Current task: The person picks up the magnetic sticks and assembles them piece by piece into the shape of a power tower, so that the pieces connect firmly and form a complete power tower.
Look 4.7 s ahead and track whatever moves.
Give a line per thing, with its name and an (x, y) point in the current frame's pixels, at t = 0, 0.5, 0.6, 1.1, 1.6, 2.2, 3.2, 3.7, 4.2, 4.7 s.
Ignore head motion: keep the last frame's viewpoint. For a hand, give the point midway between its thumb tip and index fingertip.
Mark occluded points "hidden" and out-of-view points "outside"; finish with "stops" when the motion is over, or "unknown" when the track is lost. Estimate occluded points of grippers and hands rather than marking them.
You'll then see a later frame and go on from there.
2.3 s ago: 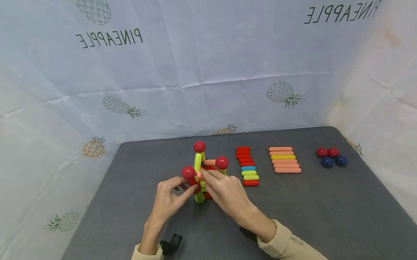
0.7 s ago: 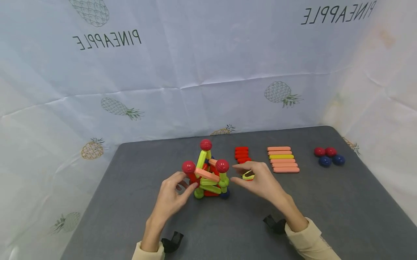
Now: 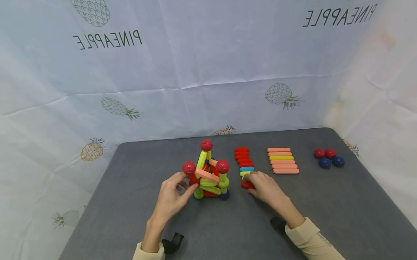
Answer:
magnetic stick tower: (208, 178) (207, 178) (208, 178) (207, 180) (208, 179) (208, 178) (199, 175) (213, 181) (219, 187) (217, 188)
long peach magnetic stick: (208, 176) (208, 176) (208, 176) (208, 176) (208, 176) (208, 176) (193, 174) hidden hidden hidden
short red magnetic stick: (248, 185) (245, 168) (241, 159) (207, 170) (206, 167) (206, 168) (190, 162) (201, 166) (208, 169) (207, 169)
short lime magnetic stick: (249, 180) (249, 180) (249, 180) (249, 180) (249, 180) (249, 180) (250, 180) (254, 176) (225, 173) (219, 179)
left hand: (195, 184) (195, 184) (194, 184) (194, 185) (195, 184) (195, 185) (194, 177) (203, 182) (212, 190) (211, 191)
right hand: (247, 190) (240, 172) (235, 165) (202, 175) (201, 173) (223, 155) (248, 183) (252, 178) (225, 179) (217, 187)

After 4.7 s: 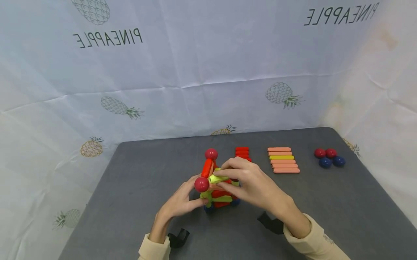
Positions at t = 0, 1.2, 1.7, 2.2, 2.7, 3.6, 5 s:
long peach magnetic stick: hidden hidden (214, 168) (214, 170) (215, 168) (221, 175) hidden
short red magnetic stick: (207, 168) (207, 168) (209, 159) (214, 160) (215, 159) (223, 167) (218, 164)
short lime magnetic stick: (218, 178) (217, 180) (203, 173) (202, 170) (202, 167) (207, 172) (207, 172)
short lime magnetic stick: (246, 174) (246, 174) (246, 174) (246, 174) (246, 174) (245, 168) (216, 185)
left hand: (210, 191) (208, 193) (196, 183) (208, 186) (208, 184) (212, 193) (213, 192)
right hand: (217, 187) (221, 187) (213, 198) (220, 190) (244, 165) (242, 170) (214, 188)

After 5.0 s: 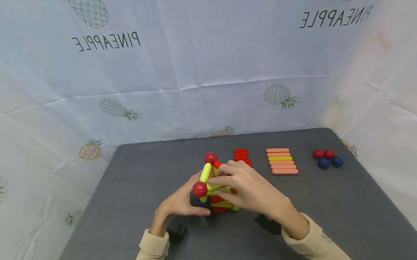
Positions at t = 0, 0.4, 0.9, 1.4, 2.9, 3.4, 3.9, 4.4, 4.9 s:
magnetic stick tower: (214, 187) (218, 189) (215, 189) (218, 183) (221, 179) stops
long peach magnetic stick: hidden (218, 176) (211, 177) (213, 169) (216, 165) stops
short red magnetic stick: (217, 165) (220, 170) (208, 170) (209, 165) (212, 161) stops
short lime magnetic stick: (206, 173) (205, 176) (207, 187) (216, 179) (221, 174) stops
short lime magnetic stick: (214, 186) (219, 186) (223, 177) (226, 166) (228, 161) stops
light blue magnetic stick: (245, 170) (245, 170) (245, 172) (241, 157) (219, 138) stops
short red magnetic stick: (244, 166) (244, 166) (244, 166) (244, 166) (244, 166) (244, 166) (246, 169) (245, 152) (242, 149)
left hand: (212, 193) (211, 192) (212, 193) (215, 188) (219, 185) stops
right hand: (213, 189) (240, 158) (244, 175) (239, 158) (219, 138) (242, 161) (242, 171) (243, 154) (241, 152)

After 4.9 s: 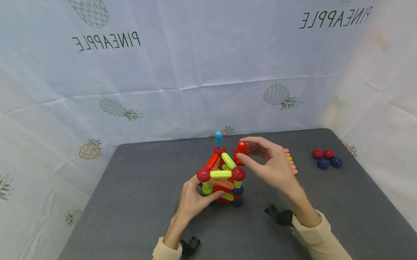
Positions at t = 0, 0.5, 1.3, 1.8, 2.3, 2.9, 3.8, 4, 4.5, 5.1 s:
long peach magnetic stick: (216, 165) (216, 165) (216, 165) (216, 165) hidden hidden (220, 181) stops
short red magnetic stick: (212, 161) (212, 161) (212, 161) (213, 162) (214, 171) (215, 175) (219, 171) stops
short lime magnetic stick: (221, 174) (221, 174) (221, 174) (222, 174) (231, 174) (233, 175) (228, 159) stops
short lime magnetic stick: (229, 161) (229, 161) (229, 161) (228, 160) (225, 160) (224, 162) (213, 158) stops
light blue magnetic stick: (219, 139) (219, 139) (219, 139) (219, 140) (208, 147) (205, 153) (199, 161) (198, 164) stops
short red magnetic stick: (242, 149) (238, 162) (239, 163) (239, 164) (243, 154) (240, 153) (222, 138) (218, 140) stops
short red magnetic stick: (243, 162) (243, 162) (243, 162) (246, 162) (249, 167) (263, 133) (236, 162) stops
right hand: (241, 152) (237, 166) (247, 149) (241, 164) (246, 172) (261, 136) (235, 165) (236, 166) (264, 153) (322, 162)

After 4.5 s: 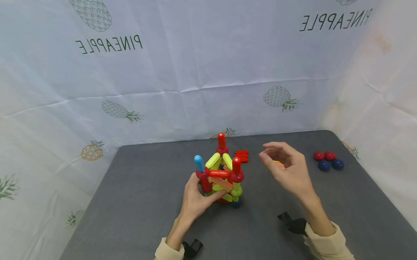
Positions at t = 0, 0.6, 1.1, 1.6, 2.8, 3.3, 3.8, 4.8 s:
dark blue magnetic ball: (324, 165) (324, 164) (325, 167) (315, 160) (221, 125) (217, 129) stops
right hand: (264, 155) (323, 164) (327, 169) (314, 160) (219, 128) (214, 133) (247, 127) (317, 155)

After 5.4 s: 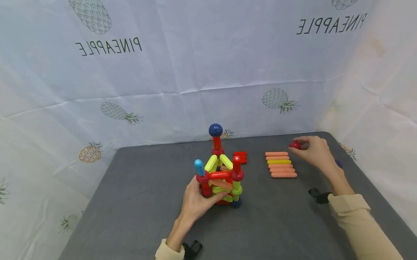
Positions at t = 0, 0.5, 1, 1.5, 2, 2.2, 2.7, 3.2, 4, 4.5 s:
magnetic stick tower: (220, 180) (220, 180) (220, 180) (220, 180) (220, 180) (220, 180) (224, 184) (226, 186) (220, 178) (221, 175)
long peach magnetic stick: (221, 185) (221, 185) (221, 185) (221, 185) (221, 185) (221, 185) (227, 189) (231, 192) hidden hidden
short red magnetic stick: (220, 176) (220, 176) (220, 176) (220, 176) (220, 176) (220, 176) (226, 181) (229, 184) (229, 162) (226, 157)
short lime magnetic stick: (226, 162) (226, 162) (226, 162) (226, 162) (226, 162) (226, 162) (227, 165) (225, 168) (213, 160) (212, 160)
short lime magnetic stick: (210, 162) (210, 162) (210, 162) (210, 162) (210, 162) (210, 162) (213, 172) (212, 175) (220, 173) (221, 170)
light blue magnetic stick: (199, 168) (199, 168) (199, 168) (199, 168) (199, 168) (199, 168) (207, 180) (213, 188) (238, 165) (238, 161)
short red magnetic stick: (217, 143) (217, 143) (217, 143) (217, 143) (217, 143) (217, 143) (213, 150) (209, 155) (200, 165) (201, 165)
short red magnetic stick: (237, 164) (237, 164) (237, 164) (237, 164) (237, 164) (237, 164) (241, 164) (241, 165) (221, 143) (216, 141)
dark blue magnetic ball: (216, 130) (216, 130) (216, 130) (216, 130) (216, 130) (216, 130) (210, 137) (206, 143) (196, 153) (198, 153)
red magnetic ball: (296, 146) (261, 134) (238, 146) (237, 151) (236, 151) (236, 151) (240, 151) (240, 151) (218, 131) (213, 128)
dark blue magnetic ball: (339, 164) (339, 164) (339, 164) (339, 164) (335, 164) (335, 164) (333, 165) (325, 158) (259, 142) (240, 145)
left hand: (218, 184) (218, 184) (218, 183) (218, 183) (219, 186) (217, 188) (214, 205) (218, 190) (218, 180) (217, 181)
right hand: (294, 146) (260, 136) (237, 151) (235, 157) (296, 135) (319, 143) (336, 166) (325, 159) (259, 145) (237, 148)

